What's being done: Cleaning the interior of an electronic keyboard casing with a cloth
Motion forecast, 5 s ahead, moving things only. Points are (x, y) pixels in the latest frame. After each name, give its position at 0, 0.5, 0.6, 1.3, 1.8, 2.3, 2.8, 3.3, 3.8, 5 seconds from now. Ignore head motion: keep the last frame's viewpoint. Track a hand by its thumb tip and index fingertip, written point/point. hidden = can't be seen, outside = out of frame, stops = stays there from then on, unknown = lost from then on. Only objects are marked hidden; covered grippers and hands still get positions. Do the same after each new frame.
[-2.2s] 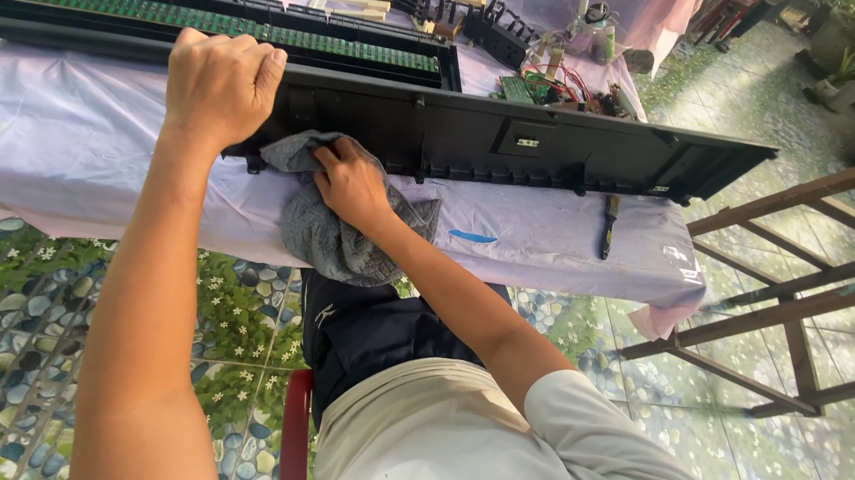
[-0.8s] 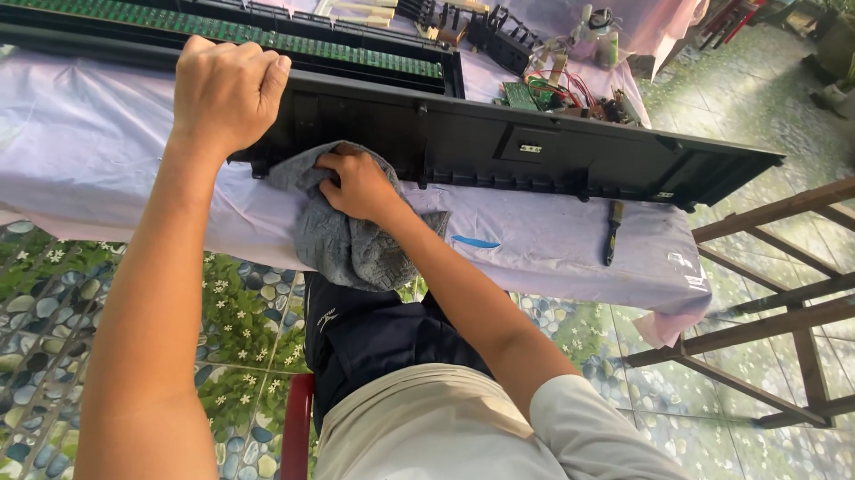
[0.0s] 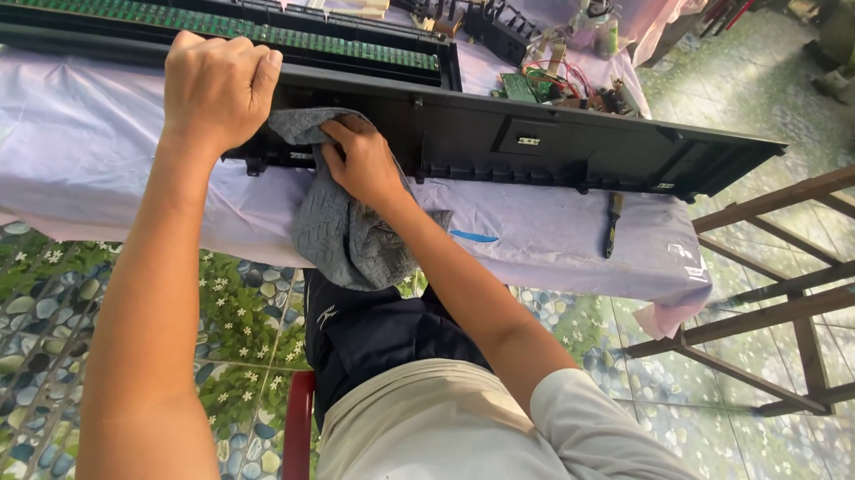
gray cloth: (345, 220) (345, 223) (344, 229) (350, 233) (352, 231) (351, 223) (376, 206) (374, 213) (373, 229) (370, 233)
right hand: (328, 141)/(321, 124) (327, 151)/(319, 132) (319, 163)/(309, 148) (333, 167)/(327, 153) (336, 164)/(327, 146) (330, 157)/(326, 117) (403, 148)/(412, 120) (382, 152)/(395, 119) (323, 173)/(321, 147) (344, 181)/(331, 150)

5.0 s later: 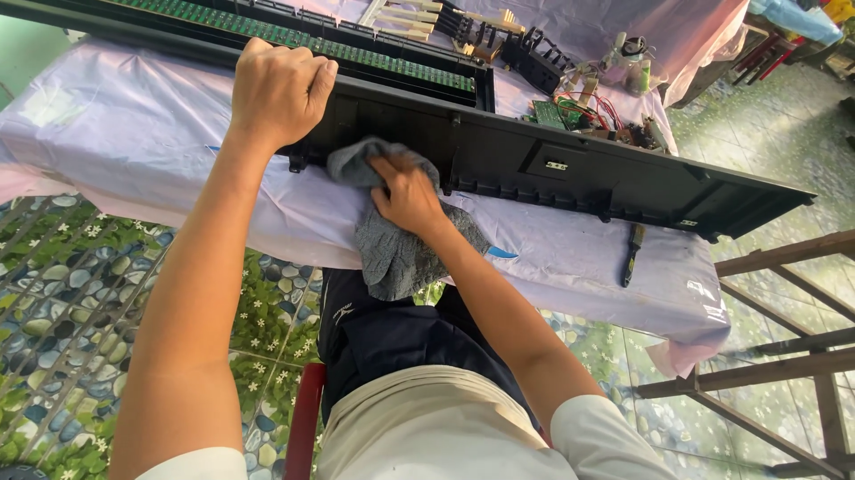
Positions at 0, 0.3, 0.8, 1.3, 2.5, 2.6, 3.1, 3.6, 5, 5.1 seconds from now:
gray cloth: (398, 237) (398, 235) (410, 237) (416, 229) (422, 239) (421, 233) (419, 240) stops
left hand: (332, 61)/(312, 86) (333, 62)/(316, 83) (337, 60)/(314, 88) (333, 62)/(312, 89) (331, 60)/(310, 89) (332, 61)/(311, 90) (331, 59)/(312, 87) (362, 49)/(333, 83) (428, 74)/(386, 112) (427, 73)/(387, 110)
right hand: (379, 186)/(370, 156) (397, 186)/(389, 156) (421, 187)/(412, 165) (437, 176)/(443, 142) (441, 194)/(446, 167) (448, 188)/(458, 160) (437, 195)/(450, 171) (439, 200)/(452, 172) (434, 197)/(447, 168) (435, 205)/(448, 179)

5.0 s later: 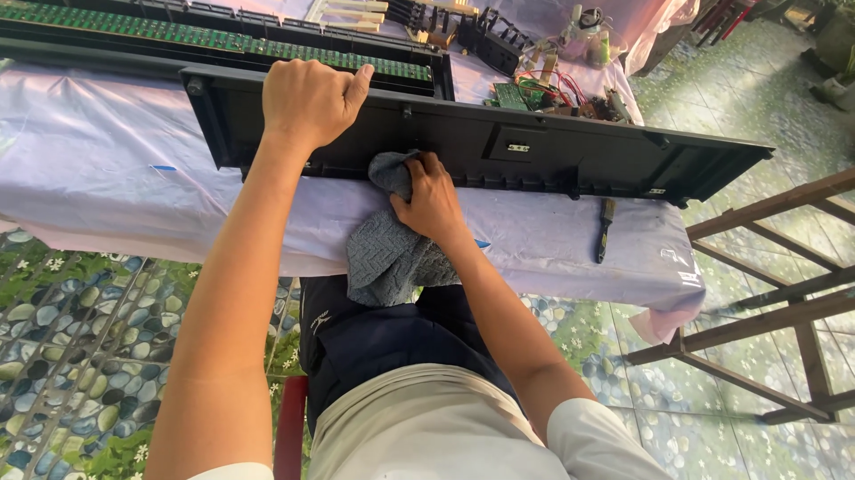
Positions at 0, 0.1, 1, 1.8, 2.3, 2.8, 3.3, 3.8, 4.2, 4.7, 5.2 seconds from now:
gray cloth: (391, 243) (392, 241) (427, 213) (418, 239) (422, 241) (418, 239) (420, 240) (418, 240) (420, 235) (419, 237) (421, 225)
right hand: (397, 194)/(407, 162) (399, 202)/(409, 173) (454, 149)/(457, 131) (411, 172)/(418, 176) (410, 179)/(418, 179) (407, 170)/(420, 167) (408, 170)/(419, 169) (412, 164)/(420, 165) (418, 158)/(425, 156) (413, 158)/(418, 159) (434, 140)/(440, 139)

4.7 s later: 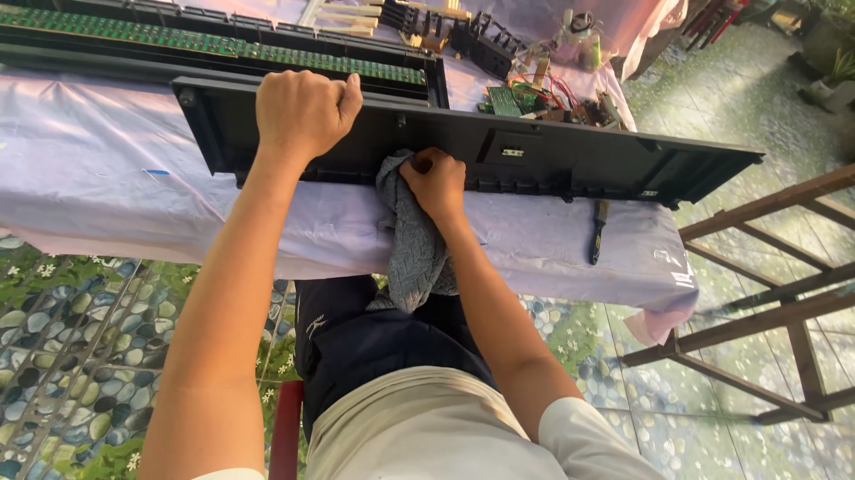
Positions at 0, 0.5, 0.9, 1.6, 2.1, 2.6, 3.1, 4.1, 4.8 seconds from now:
right hand: (407, 162)/(412, 163) (428, 144)/(434, 143) (407, 176)/(414, 160) (410, 186)/(416, 181) (415, 174)/(413, 169) (422, 185)/(416, 172) (397, 175)/(410, 159) (402, 170)/(419, 154) (453, 146)/(461, 138)

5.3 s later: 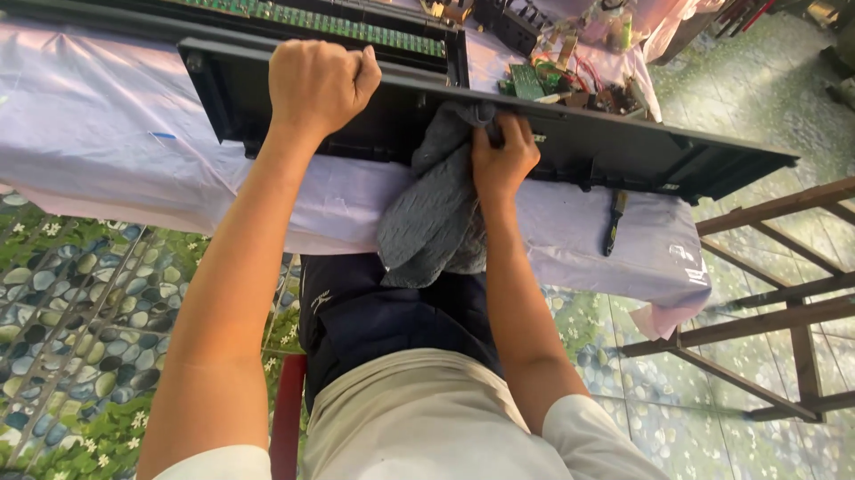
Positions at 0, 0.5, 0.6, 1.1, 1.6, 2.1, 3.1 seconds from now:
gray cloth: (433, 203) (442, 202) (440, 220) (449, 217) (436, 231) (421, 242) (418, 245)
left hand: (371, 48)/(340, 90) (366, 48)/(337, 93) (367, 45)/(340, 87) (367, 46)/(346, 73) (367, 48)/(342, 87) (367, 50)/(342, 85) (364, 54)/(338, 94)
right hand: (485, 125)/(492, 124) (493, 137)/(502, 145) (470, 158)/(476, 163) (496, 161)/(510, 171) (446, 173)/(463, 178) (403, 162)/(400, 152) (394, 186)/(400, 169)

